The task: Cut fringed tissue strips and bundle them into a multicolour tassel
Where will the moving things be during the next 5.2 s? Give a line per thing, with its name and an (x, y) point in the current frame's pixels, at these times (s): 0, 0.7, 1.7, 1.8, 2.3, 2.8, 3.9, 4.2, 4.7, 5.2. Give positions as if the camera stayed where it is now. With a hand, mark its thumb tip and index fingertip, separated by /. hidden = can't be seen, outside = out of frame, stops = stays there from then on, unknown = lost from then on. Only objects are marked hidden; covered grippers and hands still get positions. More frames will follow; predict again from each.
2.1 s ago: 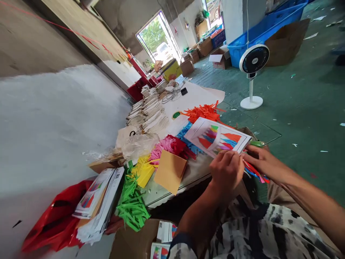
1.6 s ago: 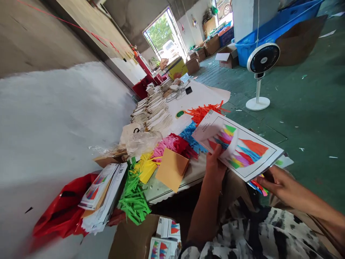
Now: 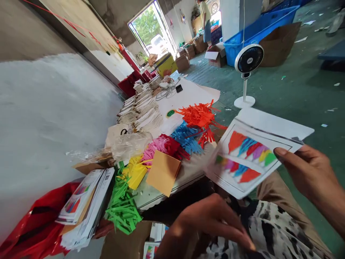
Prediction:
white printed tassel garland packet: (251, 155) (254, 178) (262, 206) (263, 208) (264, 208) (265, 210) (273, 214) (274, 216) (269, 213) (270, 212)
left hand: (242, 223)/(251, 217) (221, 171)/(216, 158) (229, 180)/(219, 171) (231, 180)/(219, 163) (237, 178)/(235, 171) (246, 177)/(253, 172) (244, 179)/(255, 176) (260, 193)/(256, 185) (252, 186)/(250, 184) (255, 189)/(249, 183)
right hand: (273, 151)/(273, 142) (271, 169)/(285, 151) unknown

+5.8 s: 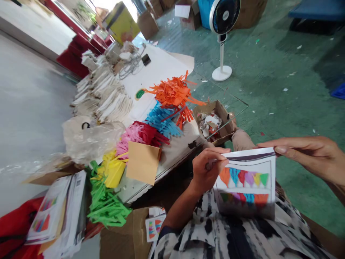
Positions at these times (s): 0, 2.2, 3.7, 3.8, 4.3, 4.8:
left hand: (227, 162)/(225, 160) (235, 166)/(230, 154) (236, 167)/(239, 157) (241, 172)/(237, 158) (239, 170)/(236, 159) (237, 169)/(239, 153)
right hand: (273, 151)/(260, 146) (290, 156)/(274, 151) (279, 168)/(273, 153) (278, 168)/(271, 156) (275, 167)/(267, 153) (269, 162)/(268, 156)

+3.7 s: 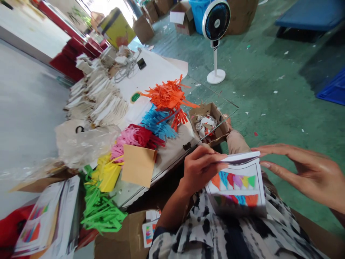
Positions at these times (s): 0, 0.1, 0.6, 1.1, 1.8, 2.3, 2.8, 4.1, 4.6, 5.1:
white printed tassel garland packet: (237, 184) (237, 185) (235, 184) (233, 182) (237, 182) (234, 182) (234, 181) (234, 185) (231, 187) (227, 185)
left hand: (226, 166)/(228, 157) (230, 171)/(227, 158) (229, 169)/(226, 159) (227, 168)/(228, 153) (233, 166)/(234, 156) (229, 165)/(232, 157) (228, 164)/(233, 155) (230, 165)/(235, 160) (225, 166)/(227, 161) (221, 166)/(223, 158)
right hand: (265, 166)/(259, 152) (264, 166)/(257, 155) (261, 165)/(253, 152) (256, 160)/(254, 155) (259, 161)/(261, 157) (256, 160)/(249, 153) (256, 159)/(249, 152) (255, 162)/(243, 155) (248, 160)/(243, 155) (248, 159)/(239, 150)

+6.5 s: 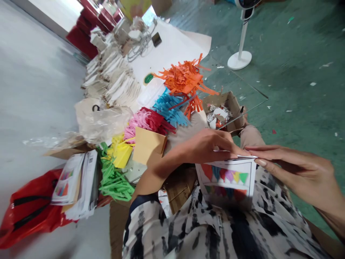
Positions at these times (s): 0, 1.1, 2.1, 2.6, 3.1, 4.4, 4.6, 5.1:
white printed tassel garland packet: (226, 181) (223, 180) (226, 178) (231, 179) (231, 173) (230, 182) (225, 180) (211, 168)
left hand: (237, 156)/(246, 157) (246, 157)/(249, 159) (224, 169)/(228, 154) (232, 165)/(231, 152) (220, 159)/(221, 148) (227, 175)/(227, 157) (219, 172)/(221, 160) (203, 174)/(204, 161)
right hand: (257, 164)/(251, 155) (250, 167)/(257, 146) unknown

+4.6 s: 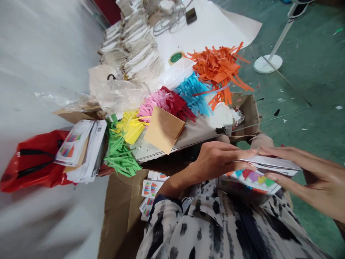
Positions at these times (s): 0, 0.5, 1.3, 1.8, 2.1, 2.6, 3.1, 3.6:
white printed tassel garland packet: (254, 178) (244, 163) (175, 186) (191, 168) (213, 151) (211, 142) (211, 144) (216, 147)
tan sticker backing sheet: (164, 129) (164, 129) (164, 129) (203, 109) (213, 104) (213, 104) (211, 104) (212, 111)
left hand: (250, 168)/(252, 157) (233, 166)/(233, 154) (166, 175)/(166, 163) (186, 138)/(191, 130) (212, 117)/(217, 113) (211, 114)/(215, 113) (211, 115)/(214, 113) (214, 121)/(219, 116)
right hand: (269, 173)/(263, 153) (249, 163)/(240, 152) (177, 126)/(182, 119) (219, 103)/(224, 101) (226, 96)/(227, 95) (214, 91)/(215, 90) (212, 97)/(211, 97) (235, 109)/(236, 99)

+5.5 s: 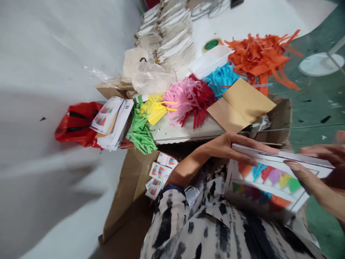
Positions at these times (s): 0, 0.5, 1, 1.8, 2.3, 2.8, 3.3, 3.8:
white printed tassel garland packet: (270, 183) (270, 181) (276, 180) (280, 180) (283, 183) (284, 181) (284, 182) (287, 182)
left hand: (265, 168)/(276, 155) (268, 163)/(280, 155) (272, 162)/(286, 156) (300, 171)/(289, 162) (307, 173)/(297, 163) (310, 176)/(299, 162) (308, 177)/(300, 164) (304, 173)/(300, 153)

